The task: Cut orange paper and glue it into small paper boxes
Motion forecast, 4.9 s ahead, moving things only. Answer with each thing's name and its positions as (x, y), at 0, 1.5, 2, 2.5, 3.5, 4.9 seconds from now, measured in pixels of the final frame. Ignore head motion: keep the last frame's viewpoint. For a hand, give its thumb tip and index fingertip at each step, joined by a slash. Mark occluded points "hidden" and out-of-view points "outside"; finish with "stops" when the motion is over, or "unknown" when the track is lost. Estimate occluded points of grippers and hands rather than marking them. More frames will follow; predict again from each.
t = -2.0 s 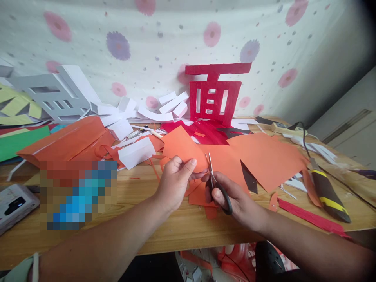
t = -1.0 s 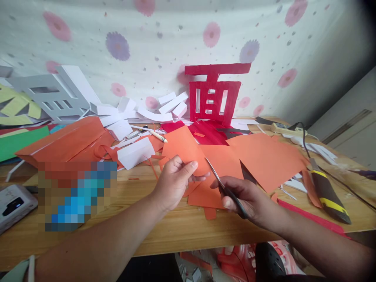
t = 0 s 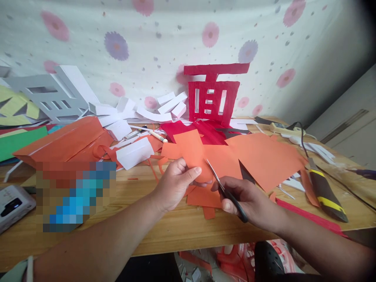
black-handled scissors: (225, 190) (221, 188) (221, 188) (221, 189) (223, 188) (223, 181)
small orange paper piece: (193, 154) (198, 159) (200, 163) (202, 165) (207, 172) (208, 175)
left hand: (203, 168)/(202, 170) (207, 173)/(208, 176) (210, 176)/(209, 181) (211, 180)/(209, 185) (216, 185)/(208, 194) (219, 188)/(213, 195)
right hand: (220, 204)/(217, 200) (212, 199)/(210, 195) (213, 200)/(209, 194) (213, 200)/(209, 197) (215, 199)/(207, 196) (213, 187)/(209, 185)

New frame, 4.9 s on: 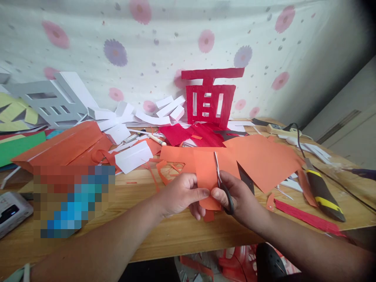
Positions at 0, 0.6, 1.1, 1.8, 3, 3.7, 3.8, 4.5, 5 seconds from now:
black-handled scissors: (221, 183) (222, 182) (241, 176) (240, 181) (234, 186) (239, 188) (239, 189) (263, 200) (263, 200)
small orange paper piece: (207, 177) (207, 179) (179, 148) (184, 174) (187, 174) (138, 198) stops
white paper box: (134, 157) (134, 157) (134, 157) (134, 157) (134, 157) (136, 156) (138, 156) (223, 176) (265, 216)
left hand: (217, 190)/(211, 198) (216, 194)/(211, 197) (187, 157)/(185, 159) (178, 184)/(169, 180) (185, 174)/(176, 173) (131, 164)/(129, 148) (131, 164)/(130, 148) (220, 196)/(204, 168) (257, 259)/(232, 204)
right hand: (211, 189)/(207, 188) (211, 187)/(209, 187) (241, 187)/(243, 179) (241, 190)/(243, 181) (240, 193)/(242, 191) (245, 193)/(250, 192) (246, 195)/(250, 195) (268, 234)/(265, 168) (338, 249)/(305, 207)

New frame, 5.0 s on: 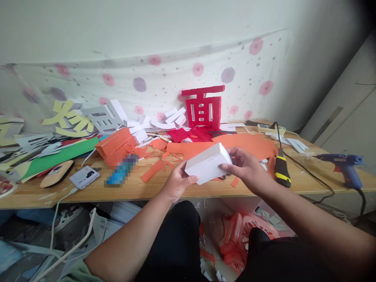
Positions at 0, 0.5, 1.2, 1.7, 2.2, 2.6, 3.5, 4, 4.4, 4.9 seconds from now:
white paper box: (208, 164) (211, 172) (209, 156) (221, 152) (211, 156) (213, 159) (203, 173) (201, 173) stops
orange paper sheet with cut-outs: (199, 150) (199, 150) (199, 150) (196, 156) (197, 159) (198, 161) (203, 158) (205, 159) (205, 160) (209, 164)
left hand: (199, 177)/(196, 162) (198, 184)/(198, 169) (183, 163)/(185, 165) (186, 171)/(189, 171) unknown
right hand: (221, 164)/(224, 157) (221, 175)/(219, 168) (218, 152)/(215, 153) (230, 148)/(228, 151) (213, 157)/(219, 152) (213, 164)/(219, 155) (212, 183)/(204, 176) (211, 185)/(205, 178) (208, 186)/(203, 181) (258, 157)/(256, 157)

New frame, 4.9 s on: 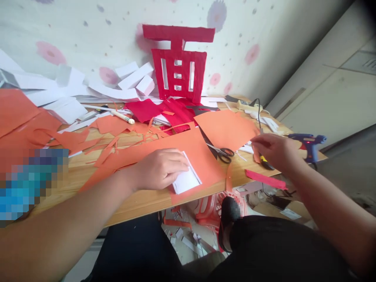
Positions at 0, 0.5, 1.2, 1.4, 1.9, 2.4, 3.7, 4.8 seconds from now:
white paper box: (185, 175) (186, 174) (186, 179) (188, 184) (186, 179) (183, 175) stops
cream multicolor pen: (123, 117) (123, 117) (123, 117) (123, 117) (108, 104) (202, 118) (217, 167) (224, 207)
left hand: (182, 170)/(190, 176) (180, 171)/(186, 180) (180, 178)/(179, 182) (182, 183)/(178, 184) (184, 183)/(179, 188) (179, 174)/(184, 180) (182, 174)/(188, 175) (183, 173)/(188, 178)
right hand: (253, 143)/(249, 143) (254, 154)/(252, 150) (177, 135)/(174, 136) (135, 124)/(132, 128) (117, 116)/(114, 118) (196, 122)/(192, 114) (205, 167)/(205, 167) (215, 195)/(217, 207)

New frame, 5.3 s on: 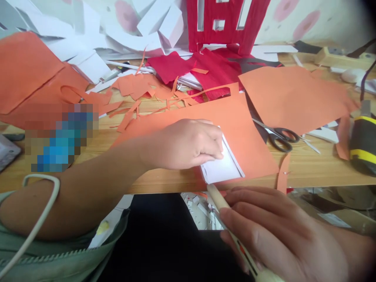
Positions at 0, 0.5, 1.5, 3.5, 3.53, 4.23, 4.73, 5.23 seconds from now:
white paper box: (220, 159) (220, 162) (221, 159) (214, 164) (213, 164) (193, 162) (199, 161) (203, 157)
cream multicolor pen: (238, 239) (252, 233) (263, 236) hidden hidden (184, 177) (188, 200) hidden
left hand: (220, 156)/(216, 166) (220, 157)/(214, 166) (220, 159)/(219, 167) (208, 153)/(213, 164) (208, 153)/(213, 164) (200, 158)/(198, 163) (205, 157)/(209, 164) (214, 184)/(208, 172)
right hand: (239, 218)/(237, 234) (248, 223)/(229, 219) (259, 221)/(244, 219) (224, 229)/(221, 209) (220, 222)/(217, 206) (180, 177)/(188, 179) (188, 198)/(188, 196) unknown

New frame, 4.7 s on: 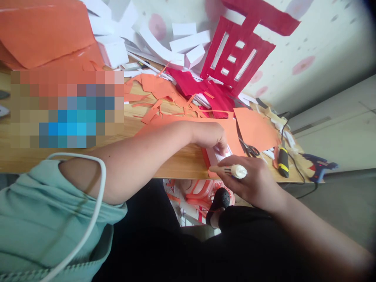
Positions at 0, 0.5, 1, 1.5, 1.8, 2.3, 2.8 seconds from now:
cream multicolor pen: (230, 170) (313, 141) (218, 132) (210, 122) (208, 118) (206, 120) (210, 114)
left hand: (224, 152)/(223, 158) (228, 170)/(220, 164) (238, 174)/(240, 164) (238, 172)/(240, 160) (239, 168)/(239, 159) (240, 169)/(238, 159) (236, 165)/(234, 161)
right hand: (222, 173)/(221, 172) (307, 136)/(287, 142) (210, 138)/(217, 140) (203, 129)/(211, 129) (202, 122)/(209, 122) (202, 126)/(210, 125) (204, 117)/(211, 117)

